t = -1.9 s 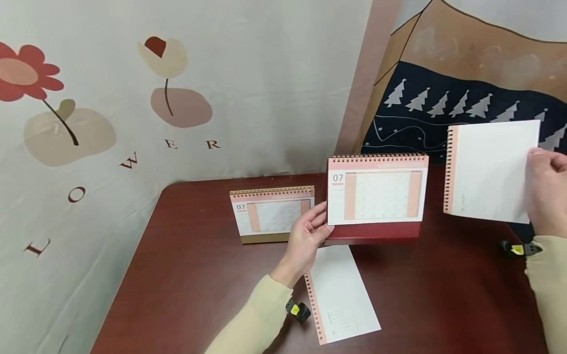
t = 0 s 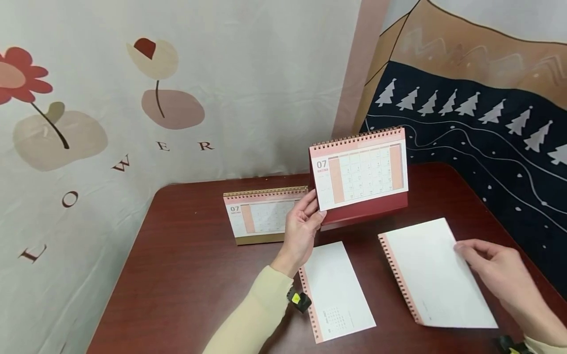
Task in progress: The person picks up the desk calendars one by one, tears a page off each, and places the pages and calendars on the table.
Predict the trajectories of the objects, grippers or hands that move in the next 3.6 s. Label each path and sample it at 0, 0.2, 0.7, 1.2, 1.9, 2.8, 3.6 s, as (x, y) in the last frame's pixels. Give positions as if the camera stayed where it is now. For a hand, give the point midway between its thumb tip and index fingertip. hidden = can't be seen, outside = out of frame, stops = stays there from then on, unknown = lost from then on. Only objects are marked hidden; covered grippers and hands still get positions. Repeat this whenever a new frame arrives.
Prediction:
desk calendar with red base: (360, 177) (362, 178) (364, 181) (366, 182) (372, 182) (373, 187) hidden
white calendar page with pink perforated edge: (434, 275) (418, 280) (408, 276) (407, 275) (395, 278) stops
left hand: (315, 200) (316, 200) (318, 202) (321, 201) (326, 197) (330, 199) unknown
right hand: (451, 245) (431, 250) (418, 247) (418, 249) (425, 237) (429, 235) unknown

